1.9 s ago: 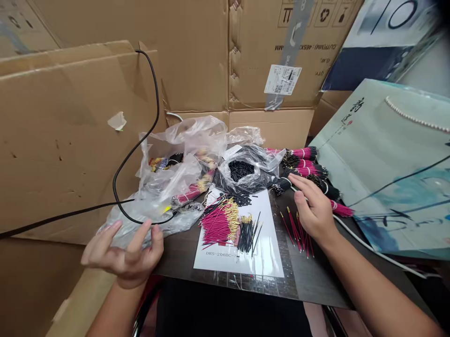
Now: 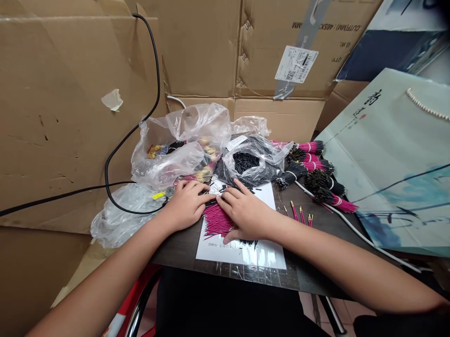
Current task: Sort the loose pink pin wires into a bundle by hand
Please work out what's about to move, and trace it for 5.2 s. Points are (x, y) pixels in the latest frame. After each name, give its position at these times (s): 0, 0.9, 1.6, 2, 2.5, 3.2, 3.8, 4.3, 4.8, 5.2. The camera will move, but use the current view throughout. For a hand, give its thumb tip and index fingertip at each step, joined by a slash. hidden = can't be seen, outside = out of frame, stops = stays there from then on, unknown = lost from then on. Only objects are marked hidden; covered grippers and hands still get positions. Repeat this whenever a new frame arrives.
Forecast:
large bunch of pink pin wires: (217, 220) (217, 220) (226, 214) (226, 215) (227, 216) (225, 219) (225, 222) (217, 223) (213, 228) (211, 226)
left hand: (202, 200)/(216, 198) (227, 222)/(218, 199) (231, 232)/(221, 203) (229, 232)/(222, 207) (229, 232)/(220, 211) (226, 234)/(220, 212) (225, 240)/(220, 217) (224, 239)/(221, 214) (223, 238)/(218, 218) (220, 236)/(213, 214)
right hand: (221, 246)/(216, 200) (261, 200)/(249, 192) (258, 232)/(242, 231) (264, 229)/(250, 228) (254, 216)/(250, 209) (243, 206)/(238, 197) (239, 203)/(233, 198) (223, 232)/(224, 204) (224, 225)/(224, 220) (220, 238)/(219, 214)

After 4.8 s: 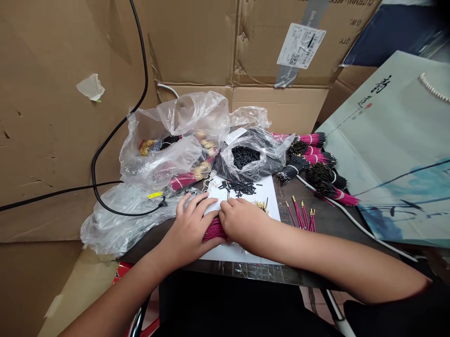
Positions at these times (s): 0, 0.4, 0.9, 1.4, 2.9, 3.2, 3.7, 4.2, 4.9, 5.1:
large bunch of pink pin wires: (214, 228) (212, 226) (208, 237) (207, 247) (287, 179) (294, 177) (293, 185) (292, 186) (298, 186) (297, 185)
left hand: (225, 237)/(219, 217) (222, 235)/(214, 212) (220, 263)/(218, 209) (218, 260)/(219, 215) (239, 220)/(232, 221) (248, 221)/(236, 215) (247, 196)/(231, 193) (253, 208)/(243, 202) (254, 203)/(247, 201) (255, 201)/(247, 200)
right hand: (225, 224)/(225, 218) (222, 237)/(219, 212) (220, 240)/(217, 229) (218, 234)/(220, 237) (269, 178)/(274, 182) (278, 175)/(284, 176) (277, 183)/(284, 187) (277, 185)/(286, 187) (282, 186)/(288, 186) (280, 187)/(287, 187)

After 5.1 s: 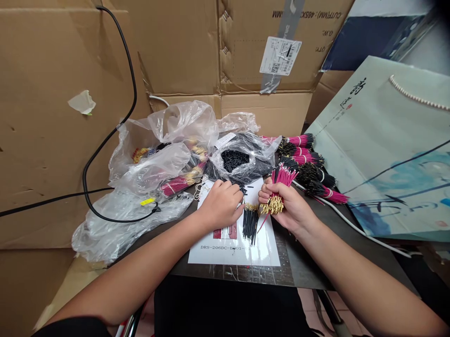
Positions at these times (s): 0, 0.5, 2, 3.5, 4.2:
large bunch of pink pin wires: (281, 185) (290, 186) (282, 215) (267, 224) (237, 212)
left hand: (245, 203)/(238, 203) (243, 203)/(240, 200) (243, 215)/(248, 200) (235, 190)/(235, 195) (247, 223)/(249, 199)
right hand: (265, 188)/(272, 188) (271, 187)/(282, 187) (256, 217)/(263, 221) (248, 230)/(259, 232) (237, 197)/(249, 208)

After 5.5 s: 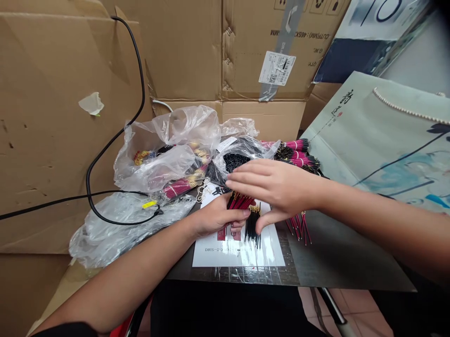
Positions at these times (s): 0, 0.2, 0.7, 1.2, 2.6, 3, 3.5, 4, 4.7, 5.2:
large bunch of pink pin wires: (240, 203) (243, 198) (235, 194) (240, 194) (237, 194) (239, 196) (234, 192) stops
small bunch of pink pin wires: hidden hidden hidden hidden hidden (254, 197) (251, 204) (305, 214) (309, 218) (307, 219)
left hand: (255, 214)/(242, 217) (257, 218)/(245, 217) (250, 202)/(238, 216) (248, 193)/(242, 220) (253, 200)/(248, 216) (256, 207)/(249, 218) (251, 198)/(251, 212) (249, 200)/(245, 218) (250, 202)/(245, 220) (247, 196)/(249, 209)
right hand: (255, 231)/(228, 199) (266, 173)/(237, 161) (246, 173)/(233, 160) (244, 202)/(247, 204) (254, 194)/(251, 197) (249, 198)/(249, 203) (255, 194)/(254, 204) (298, 196)/(305, 207) (302, 204)/(297, 196) (304, 212)/(309, 212)

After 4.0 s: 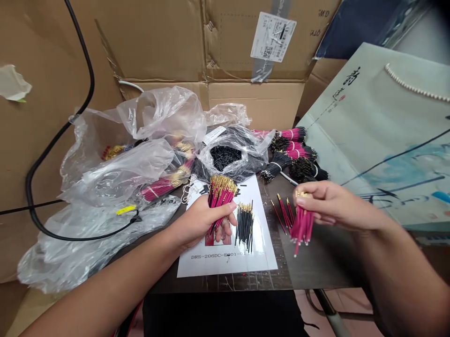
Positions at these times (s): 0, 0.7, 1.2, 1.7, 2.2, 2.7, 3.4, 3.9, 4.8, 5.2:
large bunch of pink pin wires: (221, 194) (224, 196) (224, 195) (223, 198) (224, 197) (221, 193) (224, 198) (226, 202) (226, 202) (225, 199)
small bunch of pink pin wires: (302, 220) (304, 219) (302, 218) (301, 220) (299, 223) (296, 227) (296, 227) hidden hidden hidden
single pink pin wire: hidden hidden hidden hidden (237, 212) (252, 219) (293, 218) hidden hidden hidden
left hand: (239, 204)/(235, 224) (241, 206)/(234, 226) (237, 200)/(239, 213) (237, 202)/(241, 221) (239, 206)/(247, 207) (237, 202)/(237, 205) (237, 208)/(243, 211) (241, 209)/(246, 221) (244, 214)/(245, 225) (241, 208)/(244, 218)
right hand: (294, 200)/(302, 210) (297, 204)/(292, 193) (299, 211)/(304, 209) (247, 208)/(246, 210) (247, 198)/(246, 204) (255, 200)/(263, 209) (292, 206)/(306, 213) (236, 203)/(242, 213) (239, 208)/(240, 212) (241, 207)/(241, 211)

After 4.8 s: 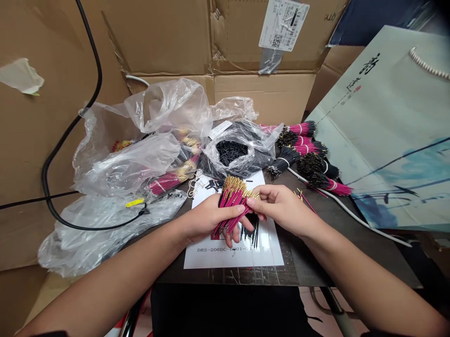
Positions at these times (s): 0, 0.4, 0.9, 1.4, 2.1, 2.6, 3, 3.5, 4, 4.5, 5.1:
large bunch of pink pin wires: (232, 197) (230, 193) (228, 191) (230, 191) (229, 191) (231, 192) (225, 187) stops
small bunch of pink pin wires: hidden (241, 211) (239, 210) (239, 210) (238, 209) (240, 210) (238, 207) (316, 229) (306, 217) (303, 212) (300, 212)
left hand: (250, 209)/(251, 220) (247, 203)/(250, 213) (247, 198)/(246, 208) (251, 203)/(247, 206) (248, 199)/(243, 201) (252, 203)/(244, 200) (242, 194)/(240, 198) (240, 192)/(238, 198) (239, 194)/(239, 200) (242, 196)/(240, 206) (243, 197)/(240, 208)
right hand: (245, 203)/(246, 207) (247, 201)/(247, 205) (246, 199)/(247, 204) (245, 199)/(245, 203) (244, 199)/(244, 203) (245, 198)/(244, 204) (246, 197)/(245, 203) (309, 215)/(325, 223) (297, 199)/(294, 194) (291, 213)/(314, 213) (305, 212)/(303, 204)

